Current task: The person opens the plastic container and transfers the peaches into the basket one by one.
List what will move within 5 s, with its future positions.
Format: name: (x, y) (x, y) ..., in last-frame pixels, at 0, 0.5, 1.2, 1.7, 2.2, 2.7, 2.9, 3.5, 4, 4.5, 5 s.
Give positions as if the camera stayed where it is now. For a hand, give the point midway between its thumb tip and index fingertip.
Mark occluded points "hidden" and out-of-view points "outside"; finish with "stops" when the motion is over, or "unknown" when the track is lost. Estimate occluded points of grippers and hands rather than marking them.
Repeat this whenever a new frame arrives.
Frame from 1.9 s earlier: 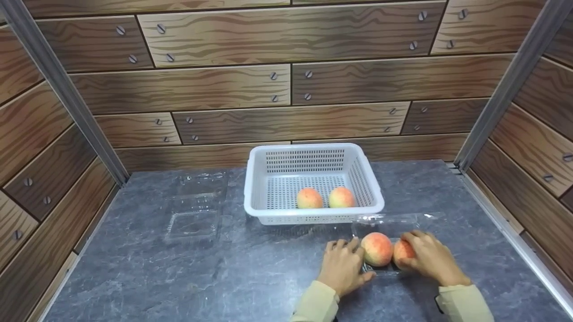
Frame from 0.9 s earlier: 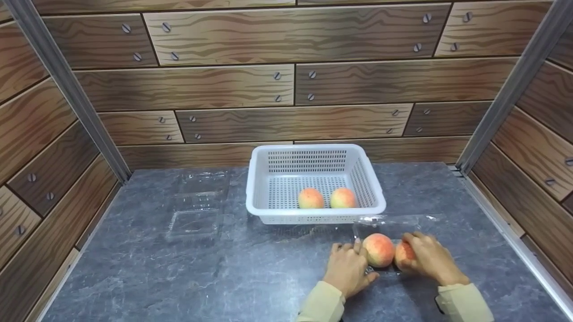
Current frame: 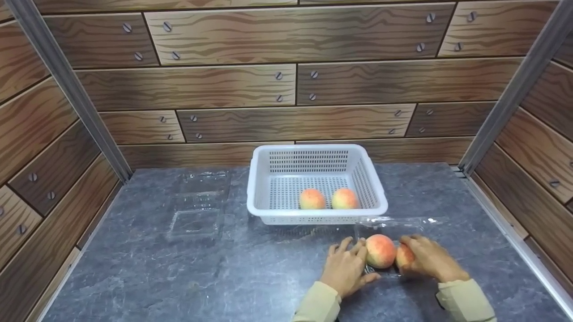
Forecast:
red-yellow peach: (409, 257) (411, 254) (414, 247) (418, 249) (427, 248) (433, 251) (435, 251) (448, 253) (460, 247) (469, 235) (472, 228)
right hand: (406, 254) (408, 255) (410, 247) (413, 248) (422, 247) (428, 248) (431, 249) (443, 249) (455, 243) (463, 234) (466, 227)

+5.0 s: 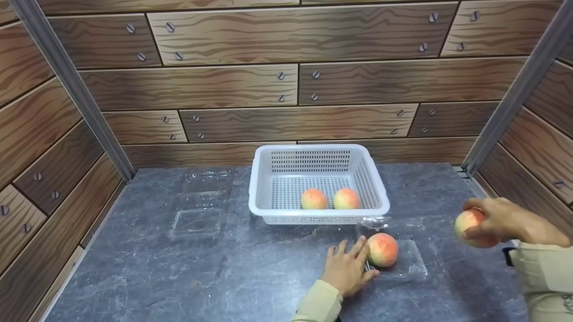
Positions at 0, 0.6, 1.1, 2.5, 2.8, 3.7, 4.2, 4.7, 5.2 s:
red-yellow peach: (475, 228) (474, 211) (462, 202) (410, 186) (397, 182) (377, 185) (370, 190) (365, 196) (360, 197)
right hand: (468, 227) (468, 211) (456, 203) (405, 189) (393, 185) (373, 187) (368, 192) (362, 199) (358, 199)

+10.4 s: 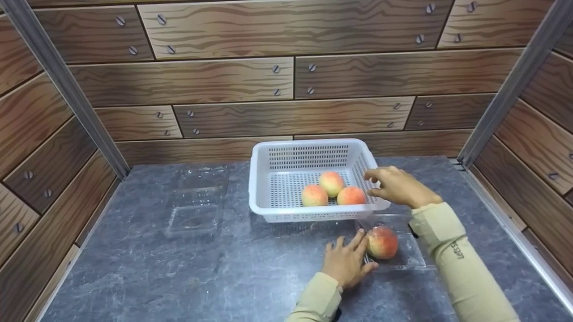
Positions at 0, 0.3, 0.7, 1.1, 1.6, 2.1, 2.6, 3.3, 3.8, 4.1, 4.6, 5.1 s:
right hand: (372, 191) (376, 196) (382, 199) (385, 202) (386, 208) (386, 217) (385, 233) (383, 257) (379, 257) (381, 250) (384, 238) (382, 237)

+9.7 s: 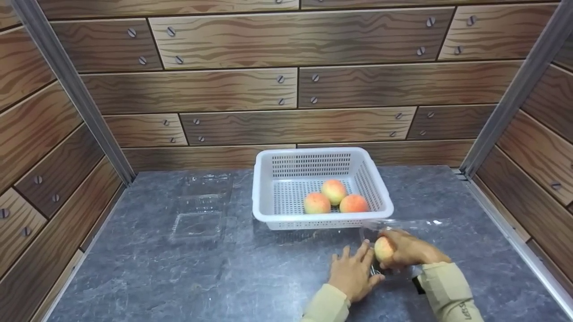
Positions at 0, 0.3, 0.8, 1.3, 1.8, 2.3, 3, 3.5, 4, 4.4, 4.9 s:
red-yellow peach: (388, 250) (388, 250) (387, 251) (384, 253) (382, 253) (379, 256) (382, 255) (382, 253) (379, 244) (373, 230) (368, 222)
clear plastic clamshell container: (407, 247) (407, 247) (407, 249) (406, 249) (404, 251) (399, 287) (400, 289) (401, 289) (404, 277) (405, 267) (401, 265)
left hand: (384, 263) (384, 262) (383, 261) (379, 260) (374, 260) (369, 257) (384, 287) (390, 288) (388, 281) (387, 274) (383, 264)
right hand: (385, 252) (386, 254) (385, 253) (382, 255) (378, 257) (377, 262) (380, 261) (380, 260) (376, 250) (368, 234) (364, 225)

